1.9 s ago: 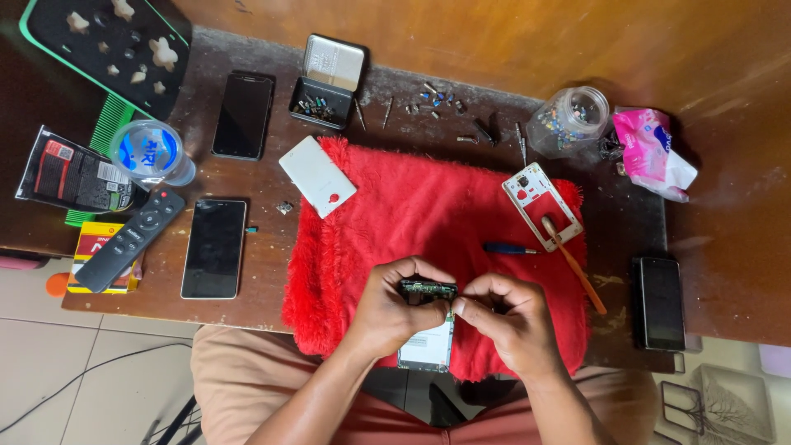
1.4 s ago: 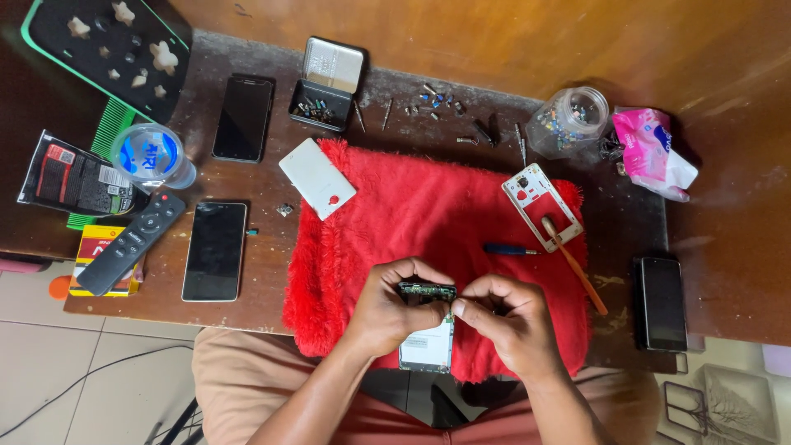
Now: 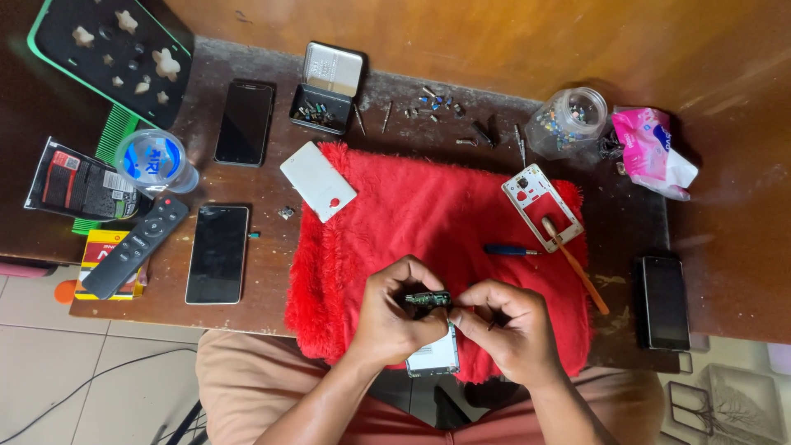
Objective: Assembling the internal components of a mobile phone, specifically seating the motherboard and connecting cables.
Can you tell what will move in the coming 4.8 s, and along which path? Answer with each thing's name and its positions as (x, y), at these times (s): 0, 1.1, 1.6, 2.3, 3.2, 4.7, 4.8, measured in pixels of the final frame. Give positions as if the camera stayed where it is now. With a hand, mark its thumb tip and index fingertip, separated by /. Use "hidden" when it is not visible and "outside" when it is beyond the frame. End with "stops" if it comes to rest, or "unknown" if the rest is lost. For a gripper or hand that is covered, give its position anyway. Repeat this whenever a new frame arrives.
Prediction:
opened phone with exposed motherboard: (430, 334) (431, 337) (432, 337) (430, 340) (437, 275) (415, 241) (415, 241)
thin black tweezers: (489, 316) (483, 315) hidden hidden hidden (490, 271) (487, 269)
left hand: (443, 315)/(439, 297) (444, 315)/(436, 300) (449, 318)/(441, 301) (443, 312)/(435, 295) (338, 255)/(415, 214) (439, 280)/(430, 241) (440, 278)/(432, 245)
right hand: (455, 313)/(458, 315) (450, 316)/(456, 315) (452, 315)/(458, 316) (454, 315)/(454, 313) (487, 271)/(490, 283) (459, 269)/(478, 247) (463, 274)/(478, 253)

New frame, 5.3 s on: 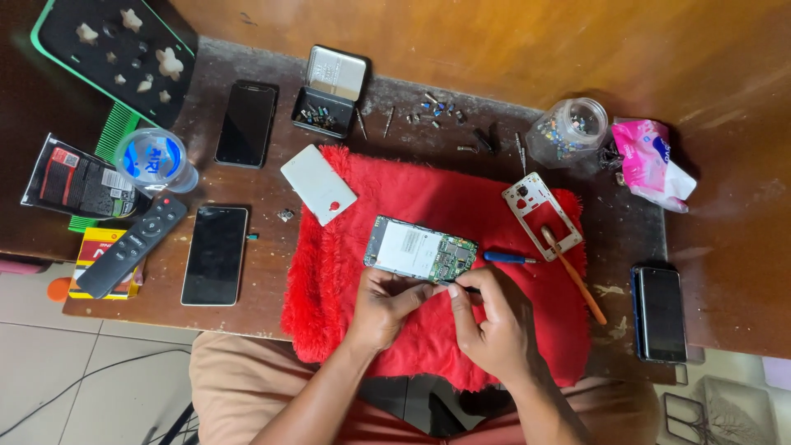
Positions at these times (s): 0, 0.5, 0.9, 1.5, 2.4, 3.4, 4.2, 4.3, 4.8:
left hand: (436, 290)/(437, 264) (439, 292)/(440, 268) (439, 290)/(439, 267) (438, 289)/(439, 269) (438, 293)/(441, 274) (440, 293)/(442, 271) (441, 299)/(443, 272) (440, 299)/(443, 272) (441, 292)/(433, 301)
right hand: (456, 288)/(459, 289) (455, 291)/(459, 292) (454, 290)/(458, 291) (454, 291)/(457, 292) (445, 292)/(474, 285) (447, 297)/(479, 280) stops

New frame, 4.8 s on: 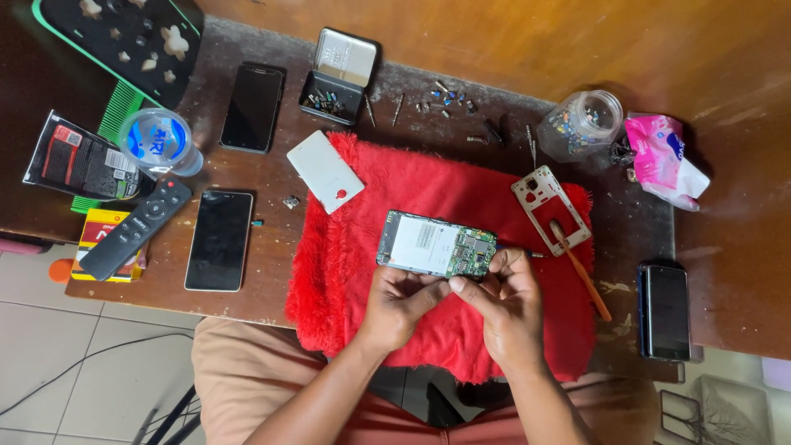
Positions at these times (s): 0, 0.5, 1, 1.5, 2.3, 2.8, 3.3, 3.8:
opened phone with exposed motherboard: (435, 246) (432, 247) (435, 248) (444, 253) (449, 256) stops
left hand: (450, 284)/(441, 294) (448, 283)/(454, 268) (449, 285)/(441, 293) (451, 300)/(449, 270) (457, 298)/(452, 285) (464, 289)/(463, 280) (458, 291)/(460, 274) (468, 283)/(445, 306)
right hand: (458, 286)/(492, 273) (479, 290)/(491, 274) (463, 283)/(500, 264) (461, 287)/(495, 252) (451, 299)/(474, 265) (455, 293)/(473, 262) (467, 298)/(481, 267) (463, 303)/(474, 273)

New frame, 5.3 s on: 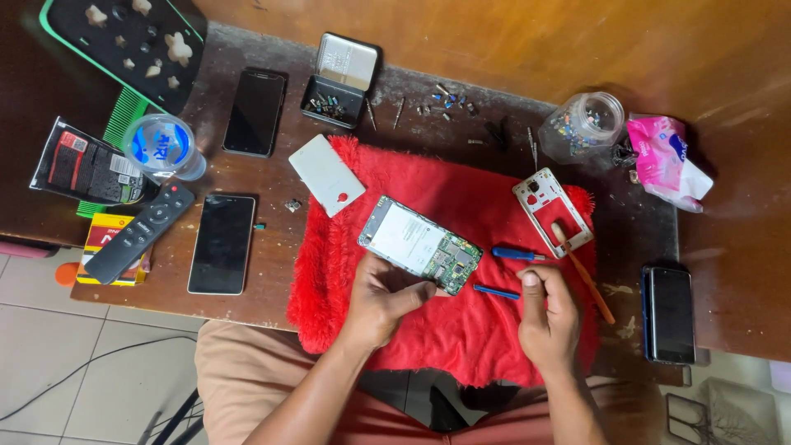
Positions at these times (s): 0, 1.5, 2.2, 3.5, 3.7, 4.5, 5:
left hand: (435, 289)/(431, 258) (444, 302)/(438, 262) (447, 296)/(446, 268) (444, 288)/(439, 260) (444, 289)/(441, 262) (448, 293)/(443, 266) (449, 298)/(444, 266)
right hand: (532, 279)/(520, 280) (458, 309)/(481, 295) (462, 299)/(484, 286) (475, 304)/(470, 297) (474, 302)/(470, 293) (472, 299)/(470, 293) (467, 314)/(487, 300)

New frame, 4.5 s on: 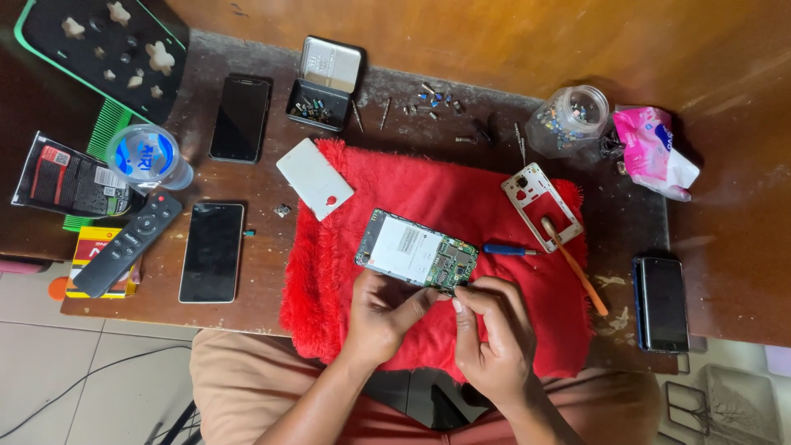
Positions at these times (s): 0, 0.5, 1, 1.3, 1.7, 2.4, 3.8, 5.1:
left hand: (437, 292)/(432, 265) (439, 297)/(432, 265) (441, 294)/(437, 268) (441, 293)/(440, 271) (444, 296)/(444, 274) (446, 299)/(446, 275) (442, 299)/(419, 267) (446, 300)/(434, 271)
right hand: (461, 297)/(458, 291) (458, 312)/(477, 297) (451, 294)/(458, 287) (451, 296)/(455, 279) (453, 299)/(462, 286) (454, 300)/(466, 292) (456, 308)/(460, 292) (456, 306)/(478, 285)

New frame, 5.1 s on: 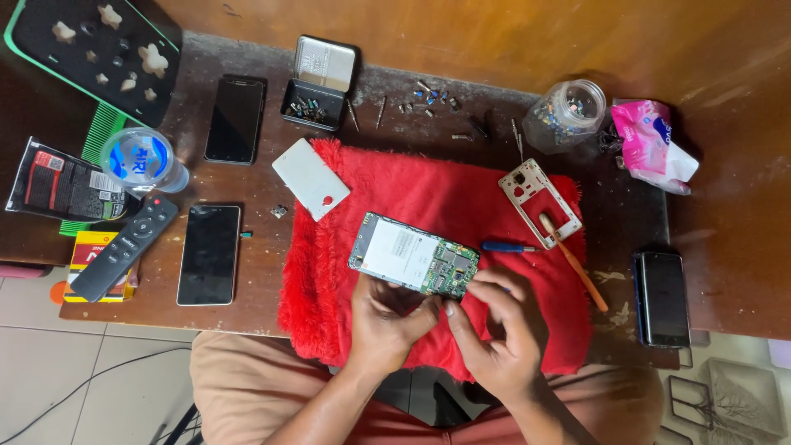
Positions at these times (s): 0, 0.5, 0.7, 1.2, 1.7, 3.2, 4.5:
opened phone with exposed motherboard: (414, 256) (414, 258) (414, 258) (424, 266) (422, 265) (422, 267) (417, 272)
thin black tweezers: hidden hidden hidden (477, 371) (472, 370) (502, 325) hidden
left hand: (441, 297)/(429, 268) (438, 295)/(428, 281) (440, 298)/(430, 281) (436, 305)/(441, 282) (435, 303)/(441, 291) (447, 308)/(445, 283) (446, 310)/(431, 279)
right hand: (452, 303)/(473, 282) (454, 302)/(449, 297) (451, 307)/(451, 299) (456, 317)/(459, 314) (462, 323)/(455, 311) (453, 313)/(474, 276) (454, 318)/(466, 293)

